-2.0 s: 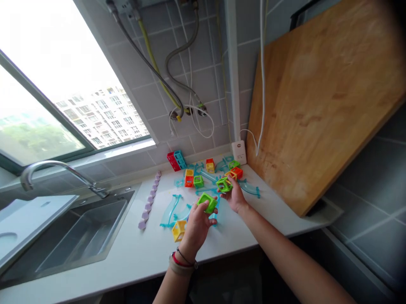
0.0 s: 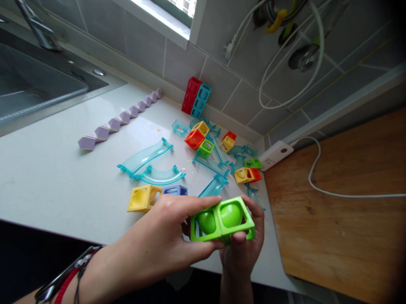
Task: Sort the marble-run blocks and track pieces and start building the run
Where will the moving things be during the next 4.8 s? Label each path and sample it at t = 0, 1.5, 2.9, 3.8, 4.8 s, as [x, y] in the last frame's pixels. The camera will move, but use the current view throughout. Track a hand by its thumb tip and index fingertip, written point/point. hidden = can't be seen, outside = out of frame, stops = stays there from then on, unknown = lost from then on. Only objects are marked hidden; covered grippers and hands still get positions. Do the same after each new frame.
green cube block: [205, 224] [209, 248] [167, 252] [174, 255] [182, 251]
green cube block: [235, 217] [252, 247] [180, 209] [187, 223] [194, 219]
green cube block: [206, 149] [206, 149] [206, 149] [203, 147] [219, 148]
left hand: [215, 239]/[227, 204] [226, 220]/[236, 248] [167, 216]/[198, 241] [174, 227]/[202, 249] [182, 226]/[207, 243]
right hand: [238, 236]/[241, 201] [301, 298]/[258, 204] [229, 225]/[225, 233] [201, 151]/[199, 144] [214, 157]/[229, 141]

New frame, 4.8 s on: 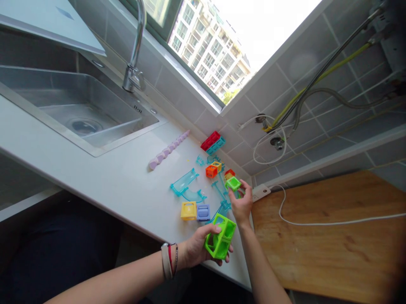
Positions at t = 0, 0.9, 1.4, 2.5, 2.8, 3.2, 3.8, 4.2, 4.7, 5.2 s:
green cube block: [217, 246] [220, 242] [220, 241] [227, 249] [230, 252] [234, 256] [242, 263] [219, 230] [214, 223] [214, 223]
green cube block: [233, 183] [235, 249] [233, 248] [240, 250] [250, 287] outside [256, 272] [232, 235] [227, 227] [226, 227]
left hand: [219, 230]/[231, 242] [229, 230]/[229, 226] [231, 227]/[228, 227] [238, 271]/[243, 244] [247, 275]/[255, 274] outside [247, 281]/[258, 256] [219, 242]/[230, 223] [214, 233]/[224, 215] [213, 233]/[225, 216]
right hand: [231, 189]/[240, 181] [239, 252]/[242, 241] [238, 252]/[240, 241] [221, 265]/[229, 244] [227, 265]/[231, 247] [236, 303]/[236, 278] [254, 271]/[256, 252] [252, 202]/[252, 200] [242, 196]/[245, 197] [247, 195]/[246, 195]

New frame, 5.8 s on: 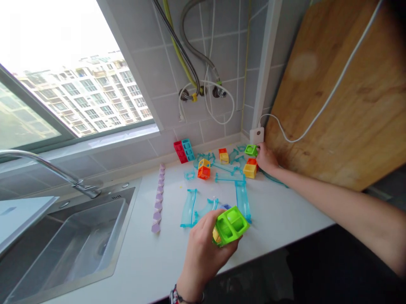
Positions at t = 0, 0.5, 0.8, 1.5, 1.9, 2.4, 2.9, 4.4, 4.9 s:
green cube block: [225, 230] [206, 210] [196, 206] [199, 208] [211, 206] [211, 207] [207, 207] [213, 200] [212, 208]
green cube block: hidden [223, 203] [210, 199] [212, 200] [223, 199] [224, 199] [220, 200] [225, 188] [226, 196]
green cube block: [237, 221] [201, 200] [190, 196] [193, 200] [207, 197] [207, 199] [203, 199] [204, 185] [206, 195]
green cube block: [251, 151] [246, 154] [223, 177] [224, 185] [223, 182] [221, 189] [217, 191] [215, 177] [218, 185]
left hand: [234, 236]/[228, 215] [220, 209]/[205, 197] [205, 198]/[195, 193] [207, 201]/[197, 194] [220, 203]/[208, 194] [219, 207]/[206, 198] [220, 205]/[205, 197] [207, 204]/[199, 193] [202, 204]/[203, 207]
right hand: [257, 151]/[255, 148] [247, 155]/[249, 154] [227, 173]/[225, 174] [227, 177]/[225, 179] [226, 175]/[224, 178] [222, 184]/[221, 183] [227, 179]/[215, 177] [232, 174]/[223, 179] [226, 182]/[227, 189]

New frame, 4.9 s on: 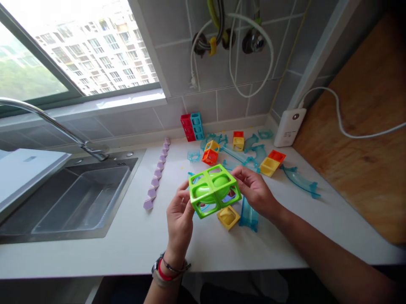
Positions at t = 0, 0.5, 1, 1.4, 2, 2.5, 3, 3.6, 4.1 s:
green cube block: [206, 205] hidden hidden hidden [210, 194] [212, 201] [228, 124] [234, 129] [236, 129]
green cube block: [227, 194] hidden hidden hidden [225, 188] [230, 191] [239, 120] [241, 126] [242, 127]
green cube block: [202, 187] [197, 198] [198, 202] [199, 199] [202, 180] [205, 188] [224, 115] [232, 122] [234, 123]
green cube block: [219, 178] [220, 195] [222, 197] [223, 194] [221, 175] [220, 178] [235, 108] [239, 118] [240, 120]
left hand: [194, 197]/[196, 199] [184, 194]/[190, 199] [184, 196]/[197, 200] [189, 195]/[205, 209] [198, 197]/[203, 202] [205, 206]/[211, 207] [194, 196]/[200, 190] [206, 199]/[213, 199] [213, 205]/[219, 207]
right hand: [230, 179]/[230, 185] [222, 187]/[231, 201] [221, 191]/[238, 208] [224, 188]/[239, 206] [241, 173]/[233, 163] [219, 204]/[201, 171] [234, 116]/[226, 101] [239, 123]/[234, 114] [241, 123]/[237, 116]

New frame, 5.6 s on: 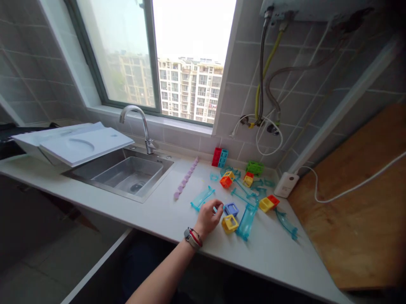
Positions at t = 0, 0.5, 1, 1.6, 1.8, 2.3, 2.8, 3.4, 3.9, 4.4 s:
yellow cube block: [230, 224] [230, 224] [230, 224] [231, 225] [231, 223] [229, 223] [228, 225] [226, 219] [223, 218] [229, 225]
left hand: [222, 207]/[224, 209] [220, 204]/[221, 206] [225, 213]/[226, 211] [236, 236]/[236, 217] [233, 232]/[236, 217] [231, 230]/[231, 220] [230, 232]/[232, 222] [225, 223]/[228, 220] [223, 221]/[224, 218] [226, 226]/[230, 223]

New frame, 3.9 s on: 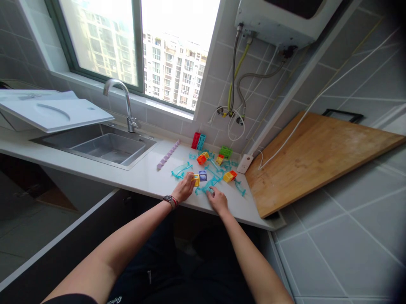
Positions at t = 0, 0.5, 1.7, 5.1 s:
yellow cube block: [195, 180] [199, 184] [201, 186] [194, 186]
lavender-blue cube block: [203, 176] [204, 178] [210, 182] hidden
left hand: [195, 181]/[196, 179] [197, 184]/[200, 183] [199, 188]/[202, 188] [192, 186]/[195, 179]
right hand: [208, 192]/[208, 188] [202, 197]/[206, 186] [216, 185]/[213, 182] [223, 155]/[224, 154]

